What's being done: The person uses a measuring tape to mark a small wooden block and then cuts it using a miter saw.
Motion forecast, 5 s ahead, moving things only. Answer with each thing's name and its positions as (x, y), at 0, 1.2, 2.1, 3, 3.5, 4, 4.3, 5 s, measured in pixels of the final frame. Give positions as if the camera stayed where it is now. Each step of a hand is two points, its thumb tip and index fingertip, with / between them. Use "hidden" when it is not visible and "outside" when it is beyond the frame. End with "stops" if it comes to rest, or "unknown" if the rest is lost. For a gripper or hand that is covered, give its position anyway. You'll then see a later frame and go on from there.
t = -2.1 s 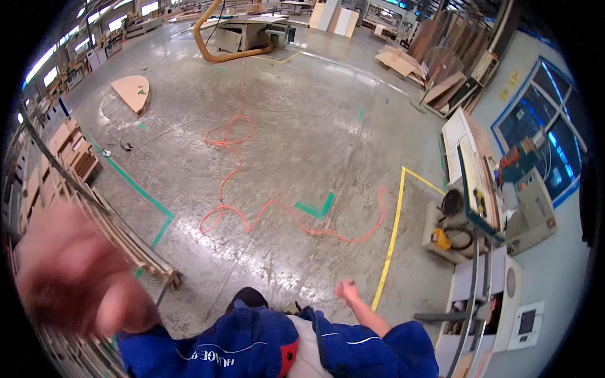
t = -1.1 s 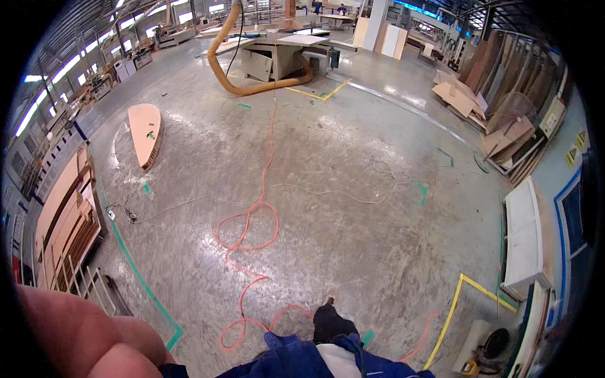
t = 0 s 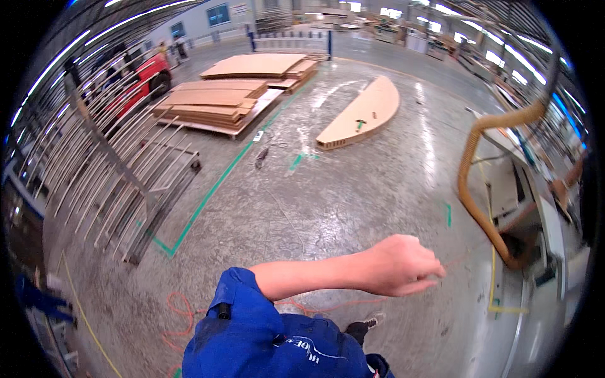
blue pen: hidden (445, 210) (421, 104) (460, 106) (491, 119) (502, 140) stops
left hand: (415, 292)/(426, 286) (406, 128)/(405, 130) (417, 99)/(418, 103) (440, 98)/(439, 100) (461, 110)/(460, 111) (500, 124)/(500, 125) (510, 138)/(510, 140) (514, 150)/(517, 151)
right hand: (373, 363)/(368, 369) (436, 207)/(436, 211) (418, 102)/(418, 104) (459, 106)/(459, 105) (491, 118)/(491, 118) (503, 139)/(503, 141) stops

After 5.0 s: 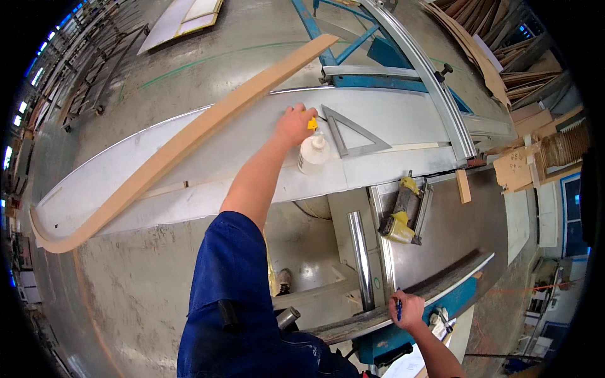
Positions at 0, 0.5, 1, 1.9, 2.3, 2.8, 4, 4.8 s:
blue pen: (398, 309) (395, 304) (377, 333) outside outside outside outside outside
yellow tape measure: (311, 124) (271, 132) (227, 211) outside outside outside outside outside
left hand: (311, 135)/(316, 117) (283, 131)/(273, 119) (209, 178)/(233, 167) outside outside outside outside outside
right hand: (392, 302)/(395, 300) (391, 298)/(394, 295) (376, 324)/(376, 316) outside outside outside outside outside

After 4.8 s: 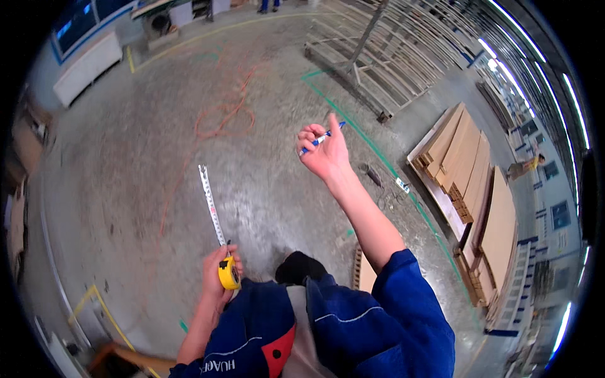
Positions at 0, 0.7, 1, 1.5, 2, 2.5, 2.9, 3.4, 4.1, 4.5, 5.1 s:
blue pen: (321, 139) (287, 16) outside outside outside outside outside (329, 4) outside outside outside
yellow tape measure: (229, 273) (234, 91) (243, 43) (259, 16) (264, 2) outside outside outside outside outside outside
left hand: (221, 247)/(234, 247) (231, 80)/(239, 84) (243, 36)/(248, 40) (259, 12)/(262, 16) outside/(265, 2) outside outside outside outside outside outside
right hand: (333, 116)/(321, 131) (299, 8)/(290, 16) outside/(299, 2) outside outside outside outside (328, 4)/(325, 5) outside outside outside

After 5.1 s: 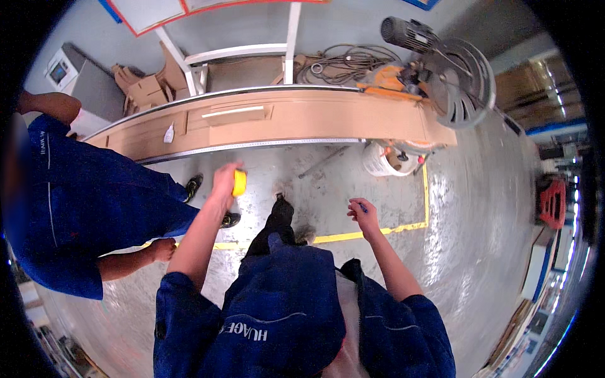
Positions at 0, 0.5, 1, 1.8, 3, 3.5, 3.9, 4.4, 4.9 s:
blue pen: (362, 207) (345, 157) (290, 102) (331, 108) (298, 114) (332, 78) (322, 66) (313, 72) (323, 70)
yellow tape measure: (238, 182) (241, 146) (275, 152) hidden hidden (272, 131) (277, 134) (273, 128) (274, 128)
small wooden block with white face: (236, 114) (240, 123) (265, 115) (283, 111) (277, 104) (302, 95) (308, 93) (305, 90) (311, 88)
left hand: (239, 160)/(242, 165) (233, 127)/(234, 135) (269, 133)/(271, 141) (264, 137)/(269, 112) (294, 122)/(262, 115) (288, 120)/(268, 97) (299, 122)/(300, 119) (290, 113)/(288, 110) (291, 117)/(289, 113)
right hand: (353, 203)/(350, 200) (333, 156)/(331, 156) (282, 108)/(281, 98) (317, 111)/(314, 108) (288, 126)/(287, 111) (323, 90)/(315, 84) (321, 77)/(308, 72) (303, 68)/(297, 69) (310, 69)/(304, 67)

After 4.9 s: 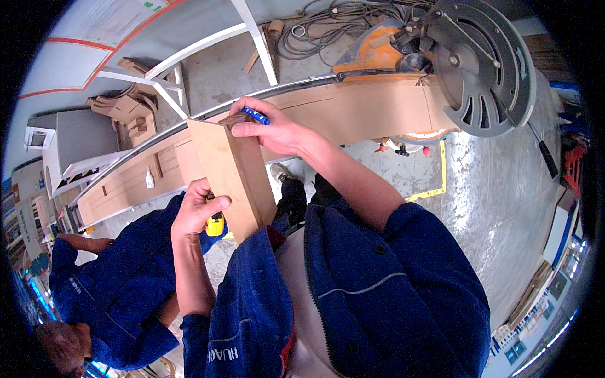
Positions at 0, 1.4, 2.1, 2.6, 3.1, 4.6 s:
blue pen: (255, 115) (256, 112) (293, 105) (278, 121) (284, 135) (287, 132)
yellow tape measure: (215, 223) (205, 207) (207, 182) (208, 189) (214, 175) hidden
small wooden block with white face: (234, 175) (235, 169) (245, 152) (241, 161) (246, 159) (253, 133)
left hand: (229, 202)/(231, 186) (219, 183)/(211, 178) (221, 159)/(226, 143) (223, 167)/(234, 165) (235, 165)/(238, 154) (238, 156)/(232, 131)
right hand: (233, 129)/(231, 118) (237, 121)/(236, 122) (272, 110)/(268, 108) (261, 130)/(259, 119) (265, 142)/(270, 135) (278, 139)/(279, 128)

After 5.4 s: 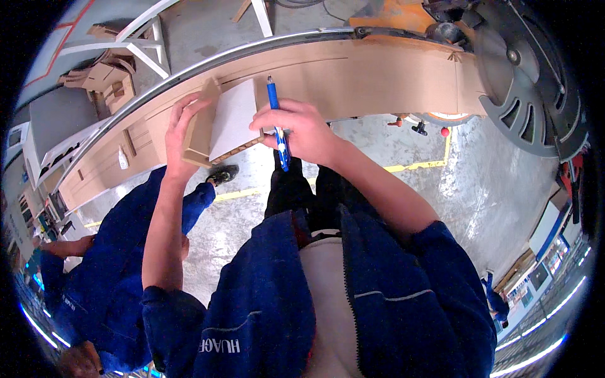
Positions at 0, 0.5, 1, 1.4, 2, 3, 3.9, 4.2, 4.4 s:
blue pen: (278, 125) (269, 123) (278, 112) (284, 113) (304, 133) (335, 134) (342, 162) stops
yellow tape measure: hidden hidden (228, 163) (231, 159) (240, 153) (254, 164) (280, 176) (280, 176) (281, 170)
small wooden block with white face: (223, 121) (227, 129) (262, 102) (271, 96) (293, 107) (296, 105) (337, 131) (337, 131) (338, 126)
left hand: (212, 129)/(209, 102) (228, 126)/(217, 96) (242, 140)/(227, 112) (225, 125)/(229, 111) (248, 118)/(243, 128) (263, 122)/(259, 117) (293, 145)/(287, 145) (293, 144)/(288, 142) (293, 140)/(290, 137)
right hand: (264, 139)/(254, 129) (263, 133)/(244, 127) (279, 117)/(260, 108) (284, 117)/(264, 108) (303, 135)/(289, 126) (318, 140)/(323, 122) (339, 166)/(332, 156) stops

